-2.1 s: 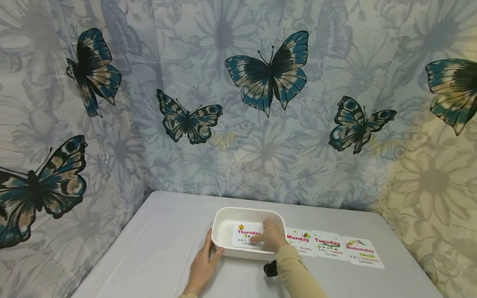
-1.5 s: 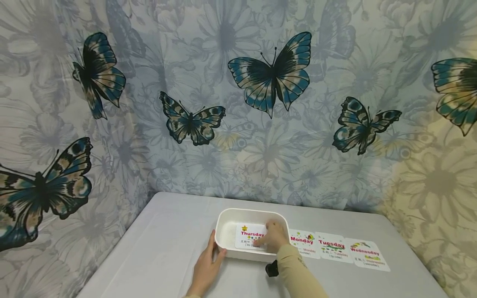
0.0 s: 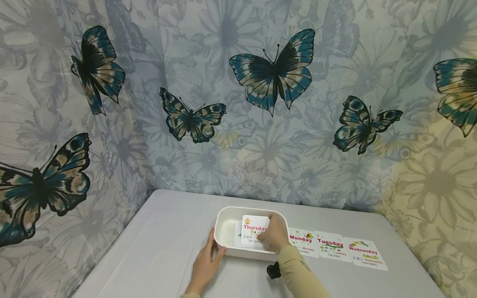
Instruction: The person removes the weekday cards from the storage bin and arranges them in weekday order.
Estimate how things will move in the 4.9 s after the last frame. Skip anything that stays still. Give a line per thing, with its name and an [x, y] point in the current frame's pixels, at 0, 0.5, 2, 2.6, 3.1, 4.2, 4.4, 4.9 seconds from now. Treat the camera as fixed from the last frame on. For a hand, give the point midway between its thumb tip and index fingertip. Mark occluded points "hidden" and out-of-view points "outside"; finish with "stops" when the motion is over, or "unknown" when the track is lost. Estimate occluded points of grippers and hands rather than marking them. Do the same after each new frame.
Thursday card: [256, 231] [257, 227] [308, 255] [310, 268] [308, 272] stops
right hand: [270, 228] [274, 219] [331, 248] [330, 261] [327, 266] stops

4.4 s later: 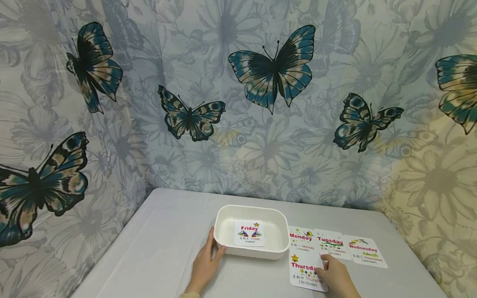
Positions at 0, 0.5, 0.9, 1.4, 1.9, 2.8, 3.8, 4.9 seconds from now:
right hand: [327, 267] [327, 268] [329, 263] [319, 243] [302, 228] [271, 221] [263, 226] [265, 229]

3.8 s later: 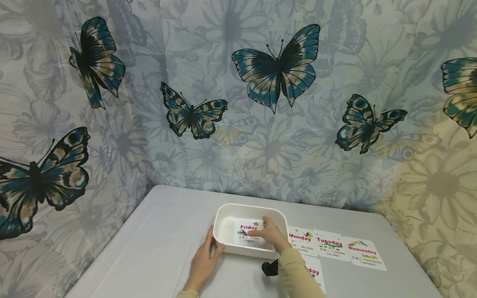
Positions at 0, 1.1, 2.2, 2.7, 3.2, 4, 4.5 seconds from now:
Friday card: [249, 232] [248, 232] [251, 233] [253, 227] [257, 221] [287, 231] [319, 255]
right hand: [263, 226] [264, 229] [265, 233] [268, 221] [274, 213] [307, 225] [334, 245]

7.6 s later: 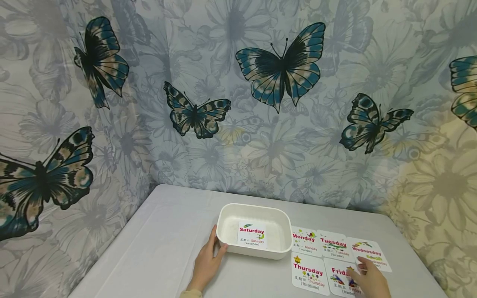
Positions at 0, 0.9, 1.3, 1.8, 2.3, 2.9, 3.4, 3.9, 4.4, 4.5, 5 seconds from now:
Saturday card: [253, 235] [253, 235] [253, 235] [253, 235] [253, 235] [253, 235] [253, 235] [253, 235] [255, 232] [256, 229] [261, 228]
right hand: [360, 269] [301, 230] [285, 223] [272, 222] [267, 226] [267, 231] [267, 233] [268, 235] [270, 229] [272, 227] [278, 219]

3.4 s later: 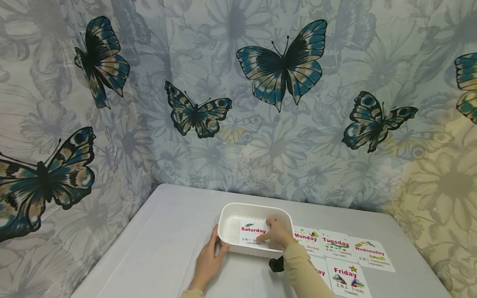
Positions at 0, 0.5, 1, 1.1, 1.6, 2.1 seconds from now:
Saturday card: [254, 234] [255, 234] [256, 231] [257, 229] [263, 228] [275, 223]
right hand: [269, 232] [269, 234] [272, 229] [274, 226] [280, 218] [295, 214]

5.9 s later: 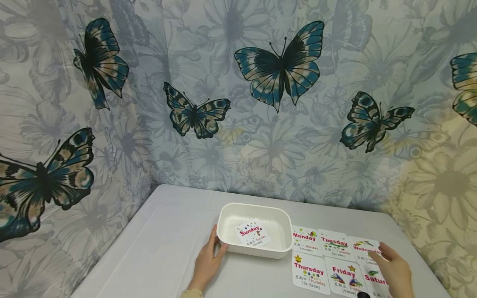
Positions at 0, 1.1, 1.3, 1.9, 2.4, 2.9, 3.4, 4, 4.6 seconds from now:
right hand: [384, 247] [305, 217] [293, 217] [270, 220] [264, 224] [264, 229] stops

